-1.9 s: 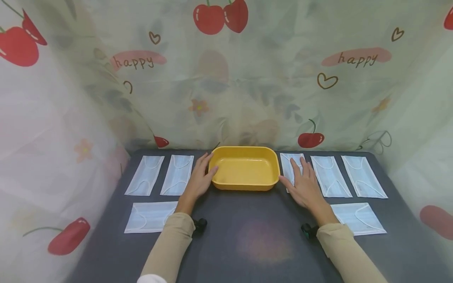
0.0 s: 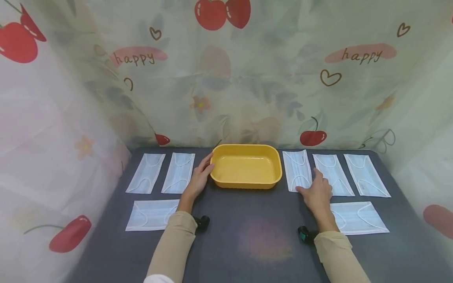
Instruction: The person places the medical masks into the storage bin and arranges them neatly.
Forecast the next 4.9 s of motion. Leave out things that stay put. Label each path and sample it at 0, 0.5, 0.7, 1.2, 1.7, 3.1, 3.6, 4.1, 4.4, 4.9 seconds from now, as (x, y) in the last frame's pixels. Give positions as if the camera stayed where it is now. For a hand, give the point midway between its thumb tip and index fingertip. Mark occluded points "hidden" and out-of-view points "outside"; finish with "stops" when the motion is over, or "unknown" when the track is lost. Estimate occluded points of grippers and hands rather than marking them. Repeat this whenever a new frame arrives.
light blue medical mask: (297, 171) (297, 170) (296, 169) (300, 169) (305, 167) (300, 147) (284, 148) (269, 151) (260, 151) (250, 155)
right hand: (303, 177) (305, 177) (306, 176) (312, 174) (319, 169) (319, 145) (302, 143) (287, 141) (278, 141) (265, 144)

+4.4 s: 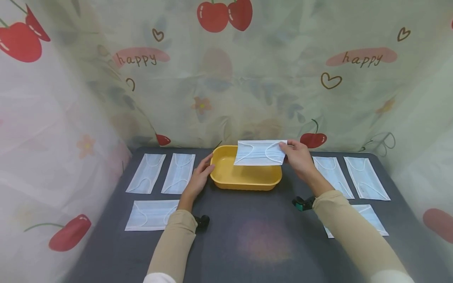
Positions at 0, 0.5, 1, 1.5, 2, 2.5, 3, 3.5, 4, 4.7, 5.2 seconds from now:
light blue medical mask: (260, 153) (250, 156) (241, 160) (237, 164) (237, 166) (239, 170) stops
right hand: (278, 142) (265, 145) (256, 149) (250, 152) (248, 156) (249, 160) (247, 160) (247, 160) (250, 162) (264, 165) unknown

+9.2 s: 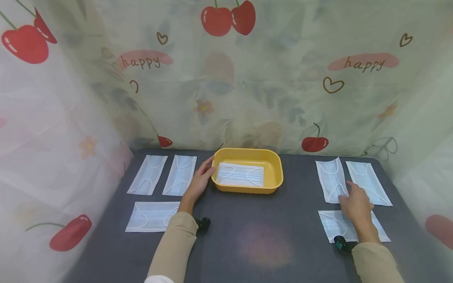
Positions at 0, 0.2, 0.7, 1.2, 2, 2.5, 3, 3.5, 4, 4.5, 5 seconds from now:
light blue medical mask: (333, 180) (331, 179) (331, 176) (325, 175) (324, 169) (323, 162) (314, 157) (300, 154) (284, 155) (271, 158) (260, 158)
right hand: (341, 188) (342, 186) (343, 182) (342, 177) (346, 167) (346, 160) (340, 152) (327, 147) (309, 146) (295, 148) (284, 148)

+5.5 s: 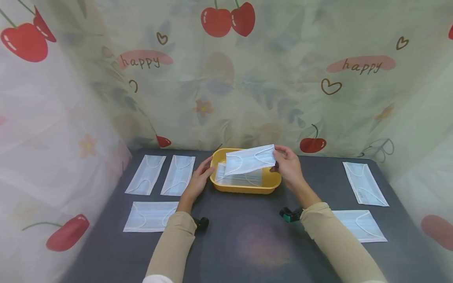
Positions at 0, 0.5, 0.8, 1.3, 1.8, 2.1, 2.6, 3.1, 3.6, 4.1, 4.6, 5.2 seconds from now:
light blue medical mask: (250, 160) (241, 162) (239, 162) (237, 166) (236, 169) (237, 171) (238, 174) stops
right hand: (272, 148) (263, 151) (260, 152) (256, 155) (254, 157) (253, 158) (255, 158) (253, 162) (253, 167) (262, 169) (273, 171) (294, 176)

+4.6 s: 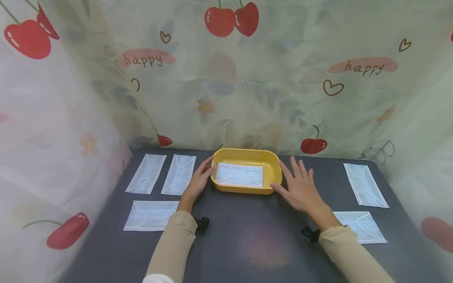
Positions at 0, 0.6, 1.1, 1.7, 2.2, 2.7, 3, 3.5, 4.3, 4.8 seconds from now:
right hand: (275, 172) (295, 177) (307, 180) (319, 182) (333, 188) (343, 196) (348, 201) (356, 206) (360, 212) (359, 212)

